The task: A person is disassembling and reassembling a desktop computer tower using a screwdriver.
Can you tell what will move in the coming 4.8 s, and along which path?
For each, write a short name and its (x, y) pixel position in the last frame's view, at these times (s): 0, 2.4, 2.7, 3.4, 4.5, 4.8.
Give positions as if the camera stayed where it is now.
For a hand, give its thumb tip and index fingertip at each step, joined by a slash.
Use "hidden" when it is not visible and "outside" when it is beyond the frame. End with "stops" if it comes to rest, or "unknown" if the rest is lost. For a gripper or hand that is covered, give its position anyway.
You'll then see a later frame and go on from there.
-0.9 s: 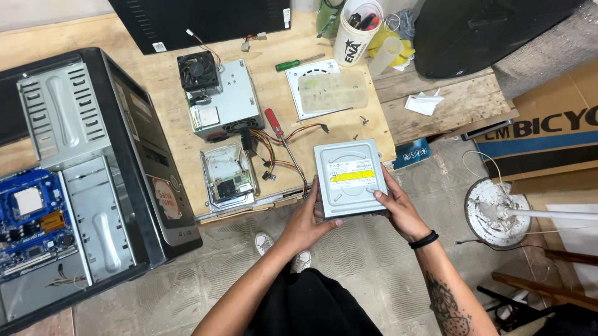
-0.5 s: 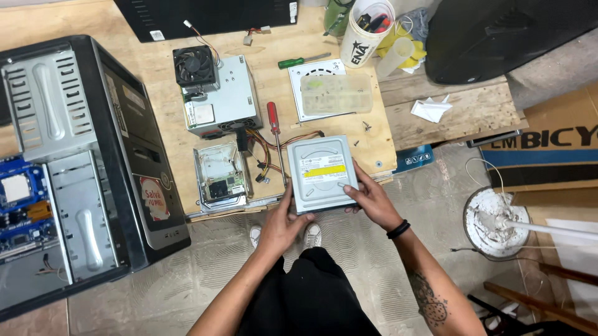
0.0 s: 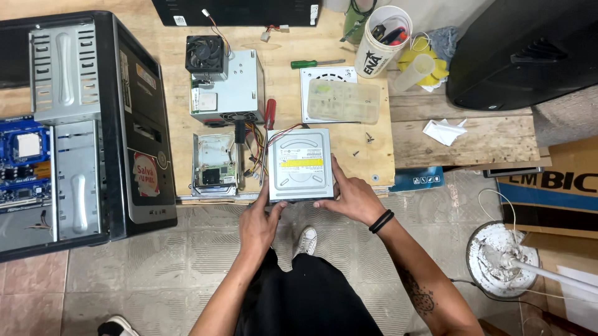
open black computer tower case: (75, 140) (72, 152) (82, 162) (54, 144) (47, 140) (27, 135)
right hand: (316, 204)/(330, 156) (159, 149)/(168, 129) (165, 151)/(175, 136) (121, 140)/(156, 112) outside outside/(43, 104)

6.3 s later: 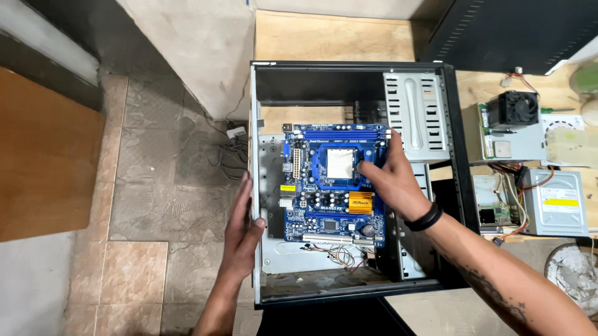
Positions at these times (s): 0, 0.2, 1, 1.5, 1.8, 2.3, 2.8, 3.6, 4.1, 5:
open black computer tower case: (355, 182) (345, 166) stops
blue motherboard: (335, 185) (356, 186) (360, 240) (517, 256) (554, 254) (570, 223) (562, 209) (564, 204) (570, 206) (570, 206)
left hand: (262, 219)/(247, 180) (273, 218)/(236, 167) (338, 270)/(313, 218) (530, 302)/(467, 236) (548, 283)/(526, 235) (579, 245)/(554, 215) (569, 224)/(545, 200) (557, 218)/(543, 193) (454, 270)/(444, 258) (267, 250)/(245, 222)
right hand: (361, 165)/(373, 129) (393, 167)/(404, 134) (446, 287)/(449, 221) (591, 283)/(586, 244) outside outside (585, 217)/(587, 201) (585, 212)/(584, 197) outside (468, 255)/(474, 209)

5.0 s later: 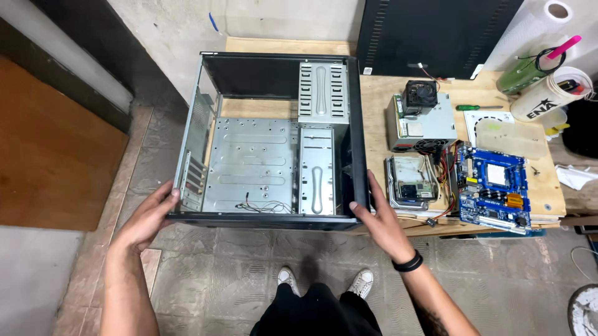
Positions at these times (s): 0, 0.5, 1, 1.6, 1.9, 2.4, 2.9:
open black computer tower case: (273, 145) (286, 141) (292, 88) (299, 80) (299, 76) stops
left hand: (183, 188)/(178, 174) (207, 128)/(202, 120) (179, 102)/(173, 78) (205, 116)/(191, 97) (203, 116)/(190, 97) (206, 123)/(206, 119) (214, 124)/(204, 114)
right hand: (351, 199)/(370, 169) (347, 161)/(358, 144) (370, 145)/(390, 101) (357, 139)/(373, 115) (354, 139)/(373, 119) (351, 147)/(367, 131) (351, 155)/(367, 136)

